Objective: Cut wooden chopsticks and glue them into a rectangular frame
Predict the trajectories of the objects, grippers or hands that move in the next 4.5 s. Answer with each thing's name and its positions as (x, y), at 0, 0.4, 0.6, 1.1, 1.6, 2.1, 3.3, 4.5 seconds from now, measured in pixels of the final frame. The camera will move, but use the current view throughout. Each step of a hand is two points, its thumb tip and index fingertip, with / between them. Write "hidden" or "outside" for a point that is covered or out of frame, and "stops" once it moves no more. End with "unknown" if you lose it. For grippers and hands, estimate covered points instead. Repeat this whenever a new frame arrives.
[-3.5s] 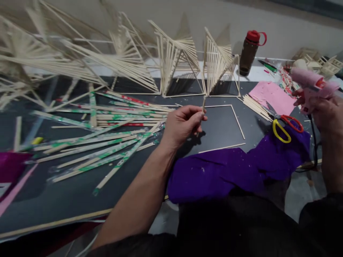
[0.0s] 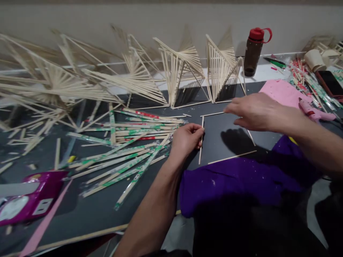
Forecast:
L-shaped glued chopstick piece: (219, 113) (215, 114) (213, 114) (210, 115) (211, 116) (210, 117) (222, 113) (222, 114)
left hand: (205, 130)/(204, 131) (201, 129)/(202, 125) (202, 129)/(203, 125) (202, 129)/(201, 124) (203, 129)/(201, 124) (202, 129)/(202, 125) (198, 119)/(200, 114) (201, 119)/(201, 115)
right hand: (230, 115)/(230, 115) (219, 111)/(216, 112) (215, 111)/(213, 114) (215, 112)/(212, 116) (215, 113)/(212, 118) (216, 114)/(212, 119) (249, 105)/(243, 105) (240, 110)/(239, 111)

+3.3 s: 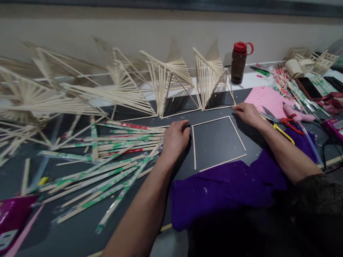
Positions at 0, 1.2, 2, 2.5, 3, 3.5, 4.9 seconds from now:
right hand: (237, 111)/(232, 111) (230, 117)/(229, 117) (228, 116)/(229, 117) (228, 116)/(229, 116) (229, 115)/(229, 116) stops

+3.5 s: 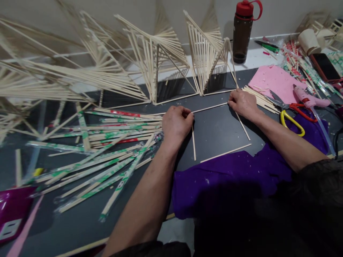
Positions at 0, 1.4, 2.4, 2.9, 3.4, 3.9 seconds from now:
purple cloth: (249, 176) (249, 176) (251, 182) (252, 182) (250, 183) (252, 185)
right hand: (232, 100)/(230, 102) (233, 99)/(231, 101) (233, 142)/(231, 142) (233, 150)/(233, 148) (233, 179)/(228, 170) (234, 183)/(238, 178)

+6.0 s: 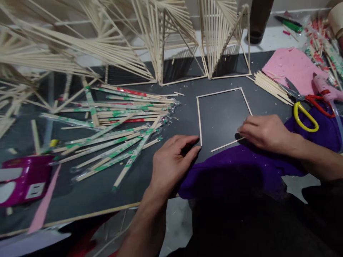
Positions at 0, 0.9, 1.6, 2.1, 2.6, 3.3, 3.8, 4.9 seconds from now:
cut wooden chopstick: (199, 121) (199, 121) (200, 121) (200, 121) (201, 121) (202, 120) (201, 120) (200, 113)
cut wooden chopstick: (233, 142) (235, 141) (235, 141) (234, 141) (233, 141) (230, 140) (227, 140) (228, 135)
left hand: (199, 145)/(200, 139) (195, 128)/(197, 126) (199, 116)/(195, 126) unknown
right hand: (243, 131)/(243, 133) (250, 116)/(249, 111) (252, 111)/(254, 112) (243, 135)/(243, 134) (240, 138)/(241, 139) (236, 139)/(237, 139) (235, 139)/(237, 139) (235, 132)/(237, 133)

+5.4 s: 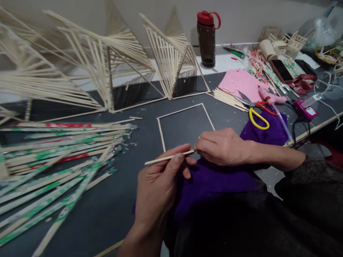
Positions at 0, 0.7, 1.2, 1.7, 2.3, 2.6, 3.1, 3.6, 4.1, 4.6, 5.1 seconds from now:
pink hot glue gun: (269, 97) (267, 95) (276, 53) (191, 88) (168, 93) (164, 102) (171, 83) (178, 92) (180, 99) stops
cut wooden chopstick: (170, 158) (191, 167) (195, 166) (189, 152) (188, 143) (186, 143) (193, 137) (185, 144) stops
left hand: (185, 152)/(189, 147) (186, 151)/(190, 155) (192, 150)/(196, 154) (181, 136)/(190, 135) (185, 127)/(186, 133) (187, 130)/(188, 136) (185, 133)/(193, 130) (169, 134)/(182, 131) (172, 135)/(183, 131) stops
right hand: (198, 152)/(196, 150) (274, 100)/(270, 94) (272, 78)/(260, 74) (200, 96)/(187, 100) (173, 101)/(164, 106) (171, 113)/(166, 119) (180, 90)/(179, 101) (186, 99)/(192, 111) (185, 105)/(196, 117) (186, 105)/(207, 118) (184, 105)/(208, 119)

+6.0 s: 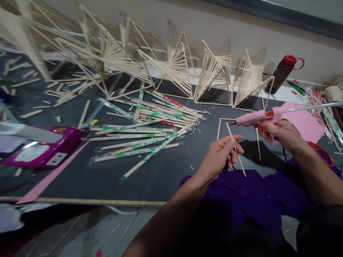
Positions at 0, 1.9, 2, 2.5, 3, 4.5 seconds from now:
pink hot glue gun: (262, 118) (262, 122) (262, 123) (261, 124) (261, 123) (312, 137)
cut wooden chopstick: (236, 150) (206, 126) (206, 126) (206, 125) (206, 126) (226, 134)
left hand: (239, 139)/(243, 139) (192, 116)/(198, 115) (192, 117)/(198, 115) (192, 117)/(197, 115) (192, 117)/(197, 115) (222, 127)/(225, 126)
right hand: (264, 124)/(267, 139) (264, 132)/(268, 141) (263, 133)/(270, 143) (264, 134)/(268, 143) (264, 135)/(266, 142) (314, 144)/(314, 135)

